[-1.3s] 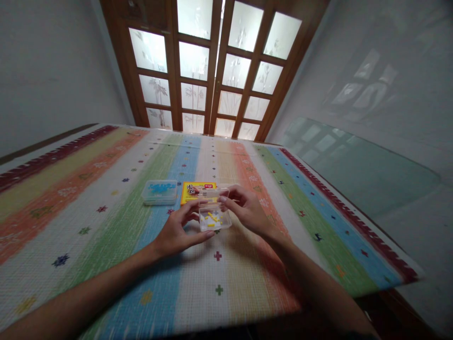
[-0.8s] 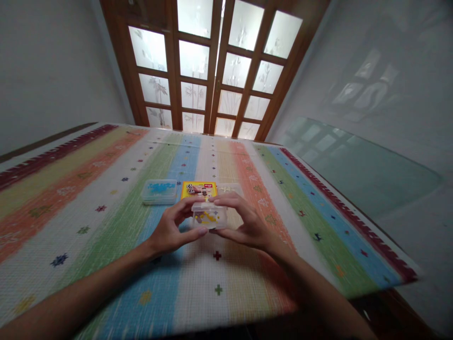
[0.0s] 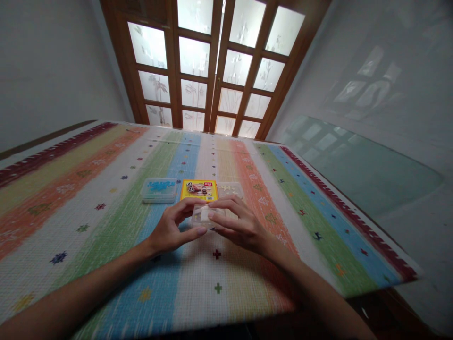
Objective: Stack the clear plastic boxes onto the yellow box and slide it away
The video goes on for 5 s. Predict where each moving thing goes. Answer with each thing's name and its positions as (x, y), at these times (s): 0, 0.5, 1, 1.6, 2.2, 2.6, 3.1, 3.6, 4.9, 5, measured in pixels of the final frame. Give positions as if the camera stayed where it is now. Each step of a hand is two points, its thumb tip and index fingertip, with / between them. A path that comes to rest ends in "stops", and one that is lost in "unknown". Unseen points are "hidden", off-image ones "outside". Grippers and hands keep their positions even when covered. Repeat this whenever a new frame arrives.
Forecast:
small clear plastic box: (207, 217) (211, 218) (224, 216) (255, 191) (255, 191) (256, 192) (256, 192) (256, 192) hidden hidden
flat yellow box: (199, 191) (199, 191) (199, 191) (199, 191) (199, 191) (196, 191) (196, 208) (205, 230) stops
clear box with blue pins: (159, 190) (159, 190) (159, 190) (159, 190) (159, 190) (159, 190) (158, 190) (158, 189) (197, 200) (204, 206)
left hand: (205, 229)/(206, 206) (206, 231)/(207, 206) (209, 231)/(210, 210) (203, 226)/(211, 220) (188, 207)/(193, 201) (178, 199)/(180, 190) (171, 200)/(171, 183) (163, 201)/(164, 174) (191, 214)/(191, 187) (196, 220)/(196, 193)
right hand: (216, 227)/(205, 221) (216, 235)/(210, 211) (229, 228)/(225, 204) (256, 195)/(254, 183) (232, 203)/(231, 177) (199, 210)/(194, 180) (201, 230)/(197, 200) (209, 248)/(207, 200) (241, 206)/(235, 189) (239, 204)/(235, 186)

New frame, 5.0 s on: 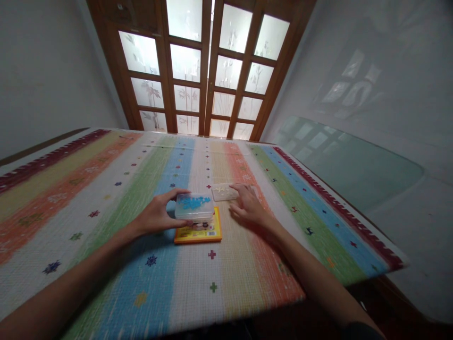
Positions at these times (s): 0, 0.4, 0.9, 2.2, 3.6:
small clear plastic box: hidden hidden hidden (249, 191) (199, 202)
clear box with blue pins: (194, 207) (199, 217) (199, 216) (199, 221) (200, 220)
medium clear box with pale pins: (224, 192) (224, 191) (220, 189) (199, 209) (199, 209)
left hand: (190, 222)/(190, 195) (195, 231)/(196, 202) (196, 232)/(194, 199) (195, 228)/(192, 198) (196, 228)/(193, 204)
right hand: (233, 205)/(228, 187) (232, 202)/(225, 185) (223, 196)/(226, 181) (247, 196)/(250, 181) (201, 222)/(206, 183)

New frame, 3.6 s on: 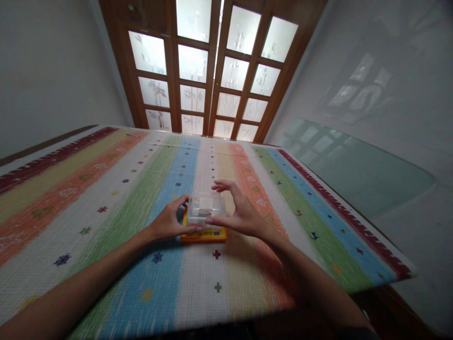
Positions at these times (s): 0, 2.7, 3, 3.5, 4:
small clear plastic box: (206, 202) hidden hidden (277, 162) (277, 162)
flat yellow box: (204, 232) hidden hidden (268, 180) (268, 180)
clear box with blue pins: (206, 220) hidden hidden (272, 173) (272, 173)
medium clear box with pale pins: (206, 209) hidden hidden (275, 167) (275, 167)
left hand: (201, 227)/(199, 204) (192, 222)/(195, 217) (192, 221)/(195, 217) (193, 221)/(195, 217) (191, 214)/(195, 207)

